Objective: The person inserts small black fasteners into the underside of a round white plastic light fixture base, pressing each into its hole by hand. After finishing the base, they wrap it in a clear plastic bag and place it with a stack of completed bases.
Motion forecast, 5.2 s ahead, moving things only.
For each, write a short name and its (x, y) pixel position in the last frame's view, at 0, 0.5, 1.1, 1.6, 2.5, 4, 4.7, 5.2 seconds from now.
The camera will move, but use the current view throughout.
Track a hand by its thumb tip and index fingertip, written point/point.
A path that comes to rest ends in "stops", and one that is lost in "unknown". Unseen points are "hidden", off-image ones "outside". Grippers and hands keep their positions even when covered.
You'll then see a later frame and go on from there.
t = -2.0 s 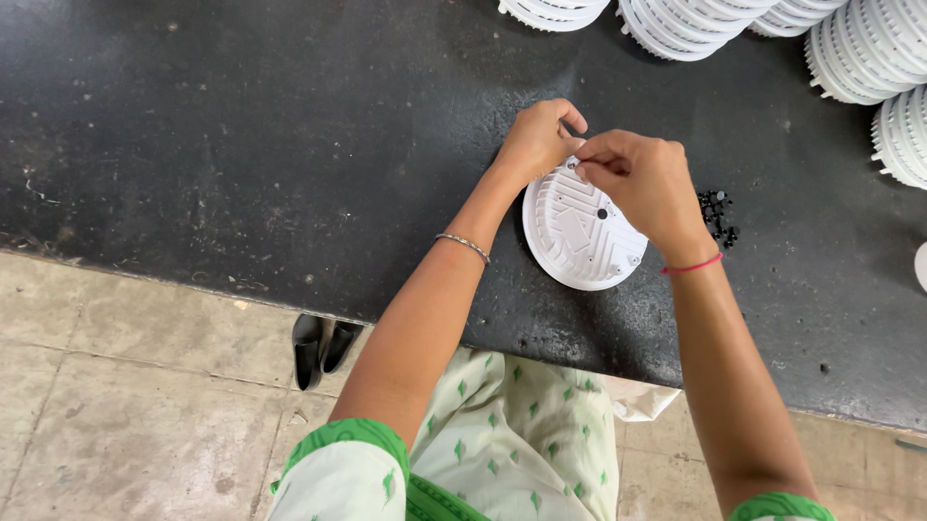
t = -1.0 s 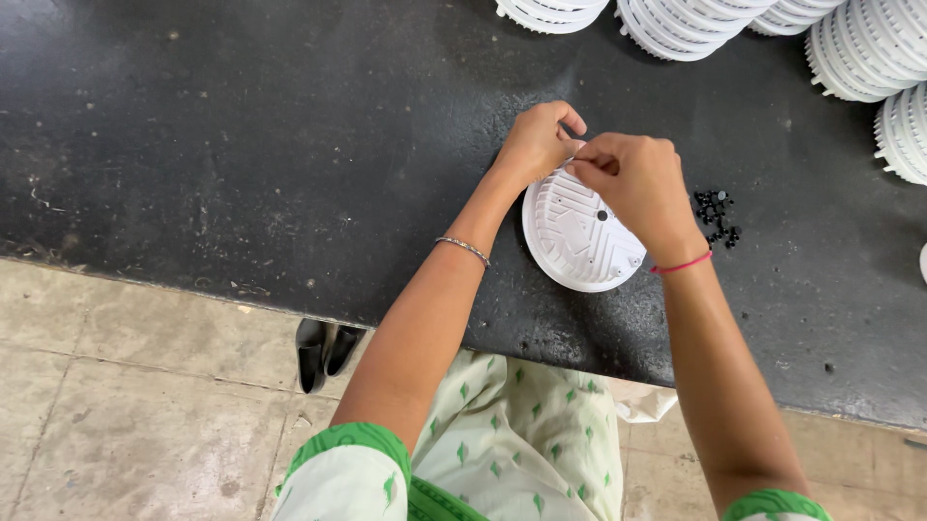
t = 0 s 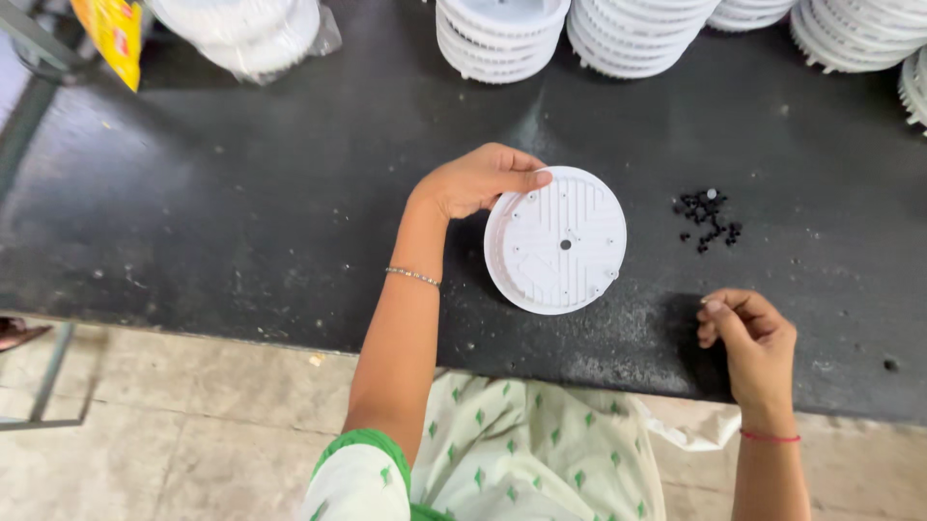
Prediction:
round white fixture base: (556, 240) outside outside outside outside stops
round white fixture base: (225, 14) (225, 14) (225, 14) (225, 14) (225, 14) (301, 132) (309, 132) (545, 211)
bagged white fixture base: (264, 51) (264, 51) (264, 51) (264, 51) (264, 51) (344, 186) (353, 165) (353, 165)
clear plastic bag: (225, 14) (225, 14) (225, 14) (225, 14) (225, 14) (300, 129) (308, 127) (546, 211)
left hand: (551, 175)/(556, 184) outside (511, 23)/(523, 5) (516, 17)/outside (226, 8)/(161, 15) (318, 226)/(332, 227) (268, 142)/(244, 134) (527, 238)/(491, 182)
right hand: (709, 303)/(704, 303) (689, 303)/(684, 298) (678, 302)/(674, 298) (681, 301)/(677, 297) (687, 279)/(691, 286) (698, 296)/(697, 301) (705, 301)/(707, 298) (634, 298)/(655, 260)

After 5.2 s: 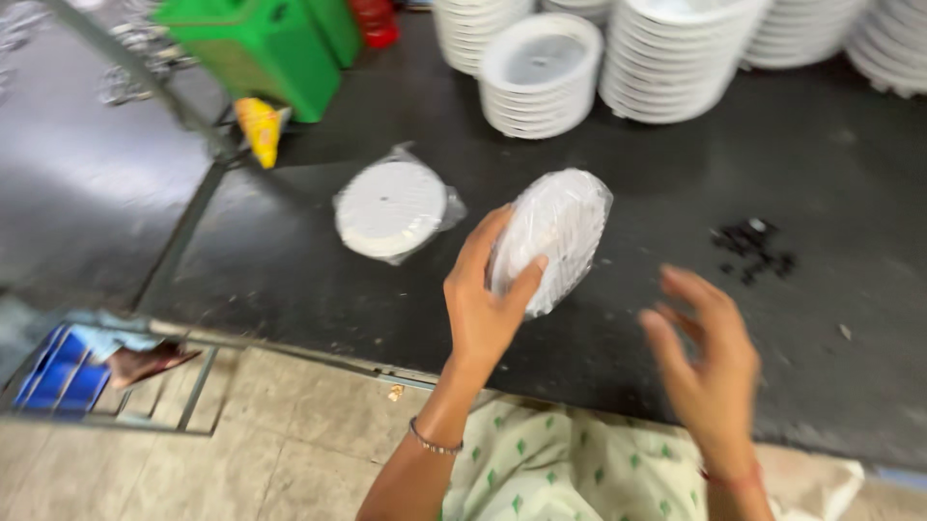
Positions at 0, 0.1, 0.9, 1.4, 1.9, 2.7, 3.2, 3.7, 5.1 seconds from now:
round white fixture base: (552, 239) (584, 260) (603, 306) (616, 310) (606, 330) (599, 277) (625, 294) (625, 294) (599, 254)
clear plastic bag: (553, 239) (586, 257) (602, 303) (620, 311) (609, 329) (619, 289) (653, 307) (695, 321) (480, 224)
left hand: (539, 263)/(505, 216) (574, 286)/(550, 235) (605, 298)/(602, 288) (570, 275)/(573, 278) (634, 330)/(634, 300) (593, 246)/(582, 246) (660, 290)/(652, 284) (565, 236)/(553, 236) (359, 174)/(374, 171)
right hand: (655, 323)/(673, 285) (628, 307)/(665, 249) (626, 318)/(626, 307) (693, 329)/(687, 322) (645, 338)/(647, 308) (709, 340)/(708, 322) (731, 347)/(764, 293) (674, 377)/(775, 293) (668, 301)/(674, 293)

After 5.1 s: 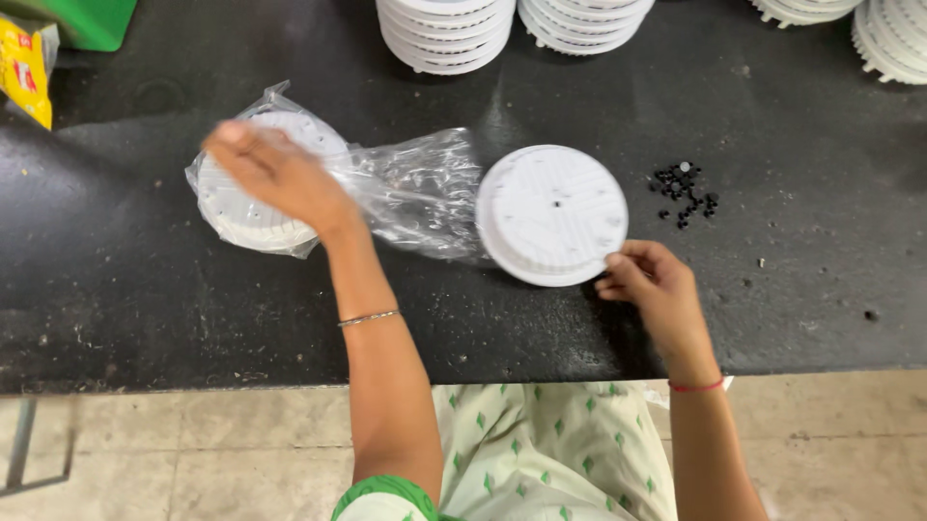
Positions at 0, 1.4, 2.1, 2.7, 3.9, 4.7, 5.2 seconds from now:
round white fixture base: (552, 214) (551, 214) (551, 214) (551, 214) (532, 222) (550, 238) (551, 239)
left hand: (226, 136)/(246, 128) (621, 352)/(622, 339) (638, 340)/(646, 327) (646, 340)/(655, 331) (499, 162)/(503, 155) (500, 190)/(514, 179) (502, 181)/(513, 170)
right hand: (618, 254)/(619, 244) (676, 377)/(667, 358) (673, 312)/(671, 300) (665, 308)/(665, 301) (597, 253)/(599, 223) (721, 216)/(725, 201) (696, 219)/(693, 206)

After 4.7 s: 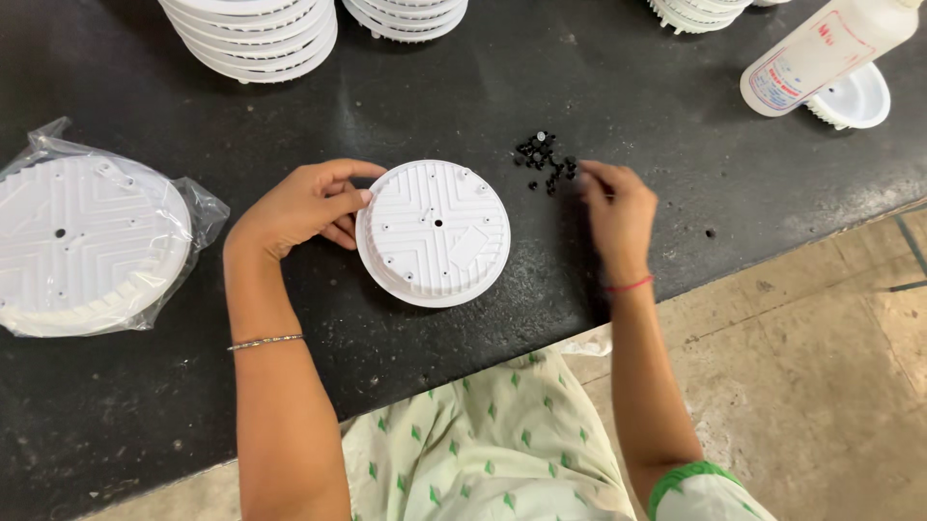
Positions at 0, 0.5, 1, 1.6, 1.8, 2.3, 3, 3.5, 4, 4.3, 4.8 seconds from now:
small black fastener: hidden (556, 178) (569, 198) (571, 203) (563, 187) (440, 218) stops
left hand: (371, 194)/(384, 178) (370, 184)/(382, 170) (371, 183)/(382, 169) (381, 178)/(389, 171) (383, 179)/(393, 171) (388, 178)/(399, 166) (387, 178)/(398, 166) (386, 180)/(399, 168) (385, 184)/(396, 169) (382, 182)/(395, 171) (372, 188)/(387, 177)
right hand: (586, 173)/(585, 159) (566, 181)/(561, 169) (574, 201)/(573, 188) (579, 206)/(581, 195) (567, 187)/(569, 173) (457, 219)/(443, 203) (455, 193)/(442, 166) (460, 225)/(416, 152) (457, 223)/(412, 156) (447, 222)/(405, 130) (636, 180)/(638, 165)

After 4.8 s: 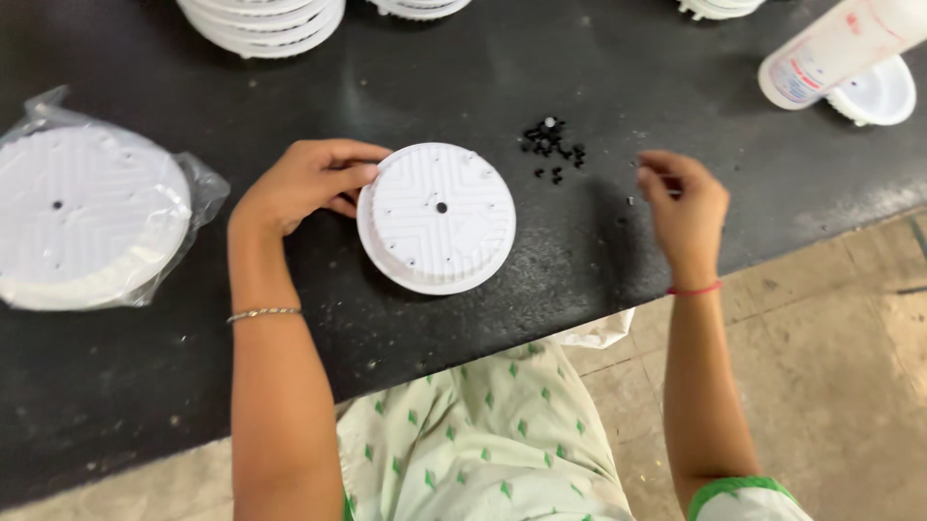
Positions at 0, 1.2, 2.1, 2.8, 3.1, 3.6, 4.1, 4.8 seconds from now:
small metal pin: (630, 201) (550, 173) (497, 165) (496, 166) (493, 168) (488, 166) (475, 151) (473, 152)
right hand: (644, 170)/(647, 155) (567, 175)/(562, 160) (506, 165)/(505, 152) (508, 168)/(502, 150) (505, 169)/(499, 157) (503, 169)/(493, 157) (489, 153)/(482, 141) (486, 157)/(475, 144)

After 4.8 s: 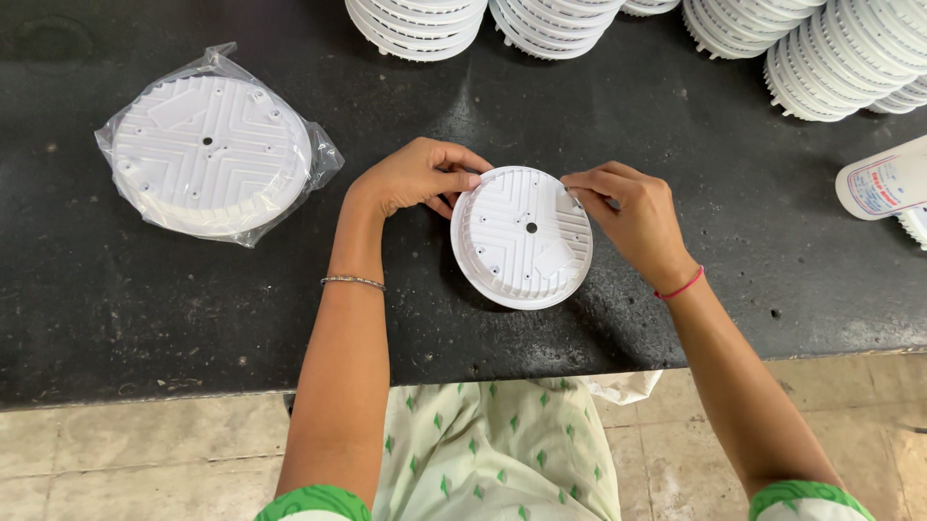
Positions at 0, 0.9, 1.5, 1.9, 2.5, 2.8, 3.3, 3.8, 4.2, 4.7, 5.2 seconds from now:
small metal pin: (566, 187) (571, 188) (570, 192) (566, 188) hidden hidden hidden (486, 246) (493, 256) (501, 268) hidden
right hand: (576, 194)/(568, 179) (581, 194)/(579, 180) (579, 198)/(575, 182) (572, 193)/(570, 175) (498, 257)/(491, 245) (495, 258)/(488, 247) (499, 256)/(495, 245) (497, 253)/(491, 238) (495, 254)/(490, 243) (514, 273)/(506, 259) (516, 270)/(505, 259)

